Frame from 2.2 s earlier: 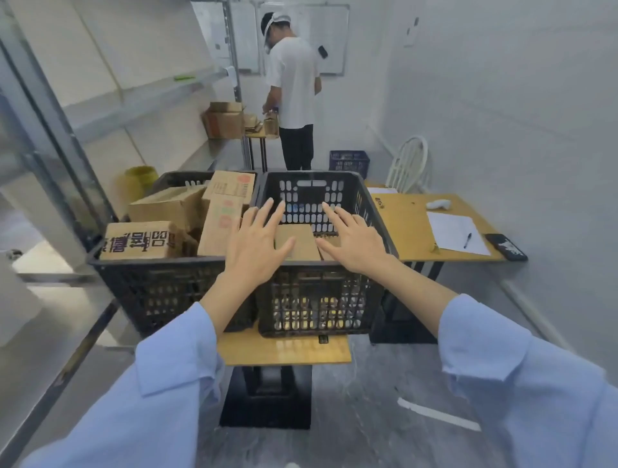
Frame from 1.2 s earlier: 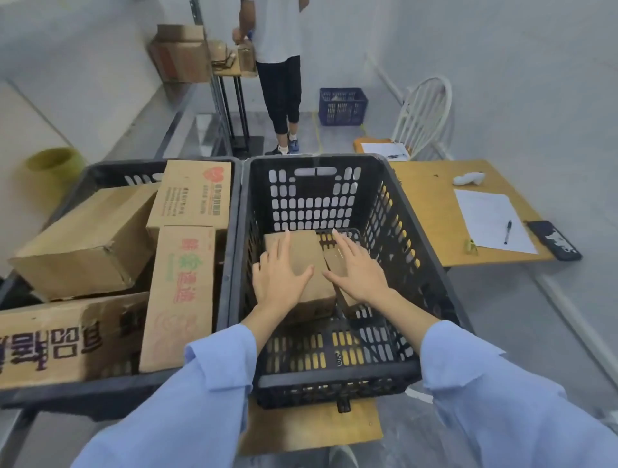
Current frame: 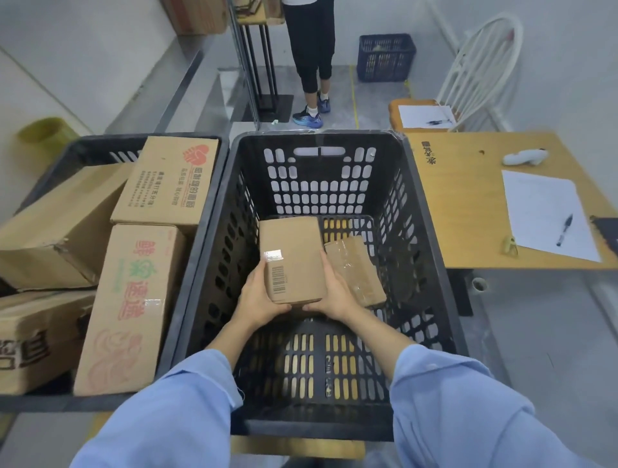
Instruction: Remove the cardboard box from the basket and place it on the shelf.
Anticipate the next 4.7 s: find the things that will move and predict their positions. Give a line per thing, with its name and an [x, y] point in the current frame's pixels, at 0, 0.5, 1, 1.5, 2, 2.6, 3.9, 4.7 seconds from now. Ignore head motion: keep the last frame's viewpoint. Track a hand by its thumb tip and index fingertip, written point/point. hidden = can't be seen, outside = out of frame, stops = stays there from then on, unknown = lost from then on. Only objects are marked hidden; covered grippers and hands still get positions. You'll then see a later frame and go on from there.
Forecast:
medium cardboard box with 2-4 sticker: [292, 261] [304, 230] [303, 219] [260, 230] [225, 304] outside hidden hidden
left hand: [292, 307]/[266, 257] [308, 277]/[275, 224] [305, 272]/[254, 210] [259, 278]/[181, 205] [230, 354]/[116, 308] unknown
right hand: [297, 310]/[323, 244] [314, 286]/[338, 209] [317, 270]/[373, 199] [277, 273]/[331, 181] [266, 315]/[295, 200] outside unknown

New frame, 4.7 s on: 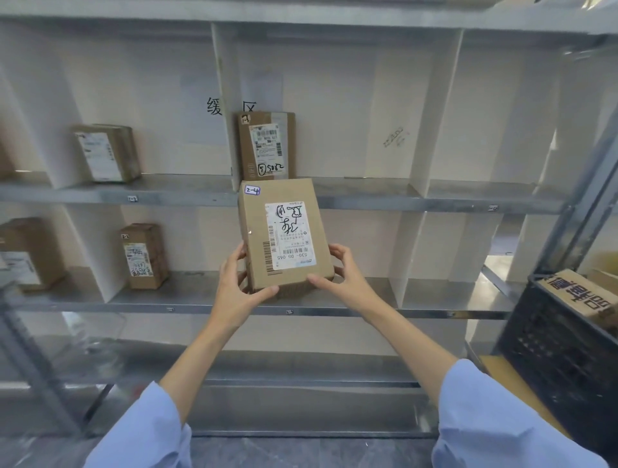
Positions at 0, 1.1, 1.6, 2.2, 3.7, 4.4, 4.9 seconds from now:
medium cardboard box with 2-4 sticker: [285, 234] [392, 239] [451, 276] [469, 272] [423, 262] [423, 262] hidden
left hand: [281, 288]/[249, 241] [374, 283]/[357, 242] [430, 309]/[414, 275] [415, 287]/[404, 272] [415, 291]/[404, 277] outside outside
right hand: [309, 276]/[326, 246] [399, 274]/[418, 240] [457, 303]/[475, 277] [468, 299]/[493, 279] [453, 281]/[462, 273] outside outside

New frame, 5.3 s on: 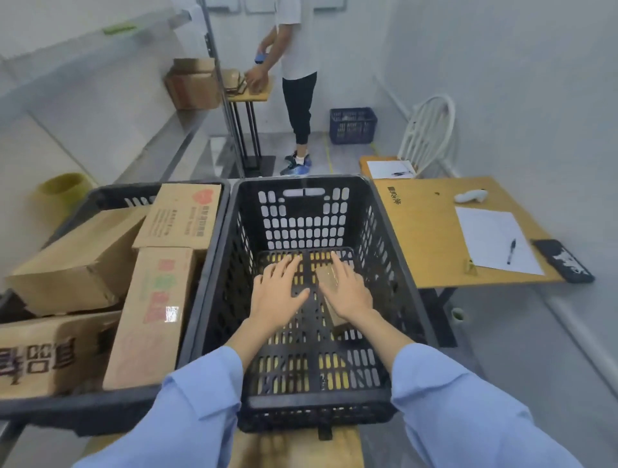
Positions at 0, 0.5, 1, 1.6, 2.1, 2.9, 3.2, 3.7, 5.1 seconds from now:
small taped cardboard box with 1-4 sticker: [331, 297] [331, 297] [335, 291] [320, 293] [312, 262] [311, 226] [277, 231] [100, 430] hidden
left hand: [308, 285]/[295, 253] [324, 302]/[309, 271] [319, 329]/[303, 290] [325, 323]/[305, 285] [315, 281]/[294, 254] [300, 230]/[283, 213] [265, 250]/[235, 234] [115, 419]/[15, 395] unknown
right hand: [320, 280]/[333, 250] [322, 316]/[341, 271] [345, 328]/[345, 279] [325, 332]/[337, 279] [308, 302]/[329, 249] [312, 246]/[334, 213] [286, 252]/[310, 218] [141, 406]/[153, 303] unknown

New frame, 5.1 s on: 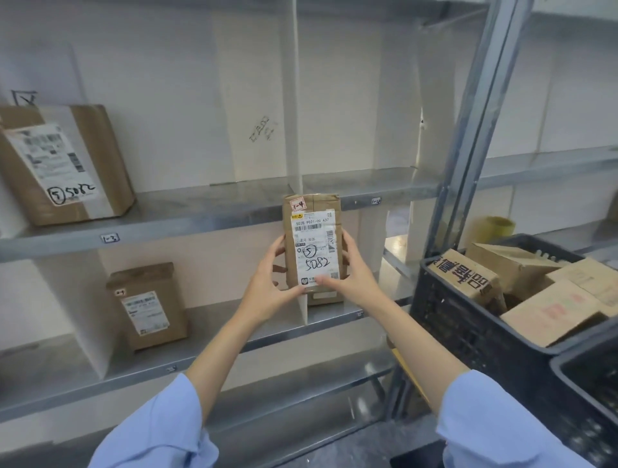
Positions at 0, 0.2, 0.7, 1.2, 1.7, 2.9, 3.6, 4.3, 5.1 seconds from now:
small taped cardboard box with 1-4 sticker: [314, 242] [313, 234] [350, 187] [350, 139] [326, 146] stops
left hand: [313, 283]/[287, 231] [311, 277]/[289, 223] [334, 231]/[326, 180] [341, 199]/[332, 170] [339, 203]/[326, 177] [435, 259]/[425, 230] [482, 268]/[475, 241] [540, 304]/[544, 275] [555, 310]/[552, 275]
right hand: [315, 279]/[339, 230] [318, 270]/[343, 224] [354, 223]/[384, 182] [346, 170]/[367, 134] [324, 174]/[337, 141] [461, 256]/[484, 224] [517, 279]/[542, 258] [567, 316]/[609, 301] [554, 311]/[598, 298]

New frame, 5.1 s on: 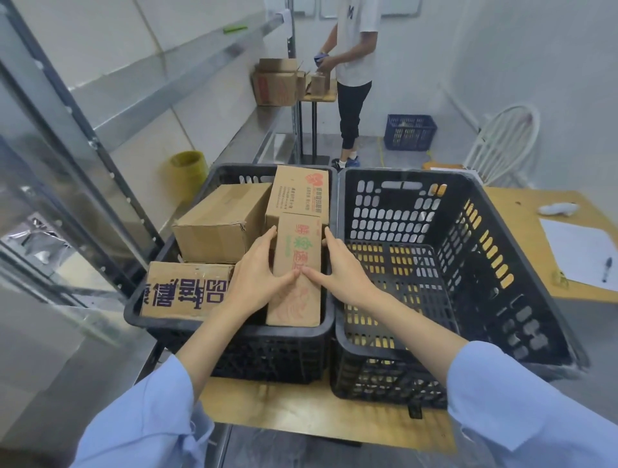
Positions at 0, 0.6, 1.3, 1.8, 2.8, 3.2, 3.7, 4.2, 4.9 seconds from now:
cardboard box with red and green lettering: [296, 269] [295, 262] [271, 245] [266, 246] hidden hidden hidden hidden hidden
left hand: [301, 266]/[274, 223] [299, 256]/[272, 208] [276, 236]/[237, 181] [260, 232]/[193, 172] unknown
right hand: [301, 267]/[318, 223] [300, 252]/[317, 206] [282, 228]/[295, 175] [283, 207]/[267, 159] [125, 447]/[100, 305] unknown

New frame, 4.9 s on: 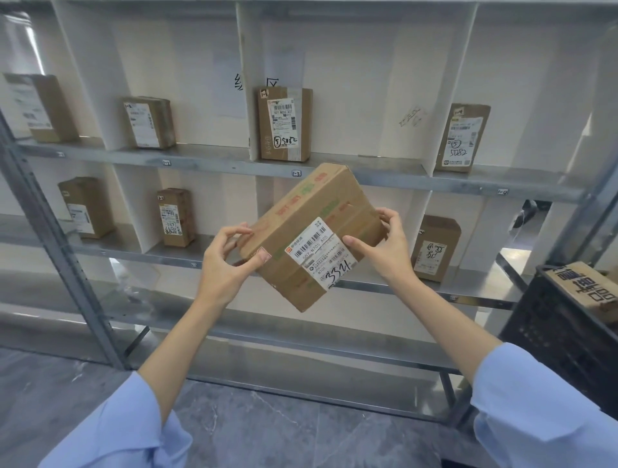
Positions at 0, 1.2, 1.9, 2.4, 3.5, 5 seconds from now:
cardboard box with red and green lettering: [312, 237] [244, 215] [152, 204] [122, 189] [40, 207] [116, 211]
left hand: [271, 255]/[254, 234] [197, 235]/[177, 207] [120, 220]/[69, 199] [105, 195]/[64, 164] [18, 206]/outside [61, 206]/[63, 192]
right hand: [344, 238]/[371, 212] [285, 226]/[304, 200] [201, 225]/[215, 202] [160, 207]/[165, 189] [55, 203]/[74, 179] [122, 218]/[138, 202]

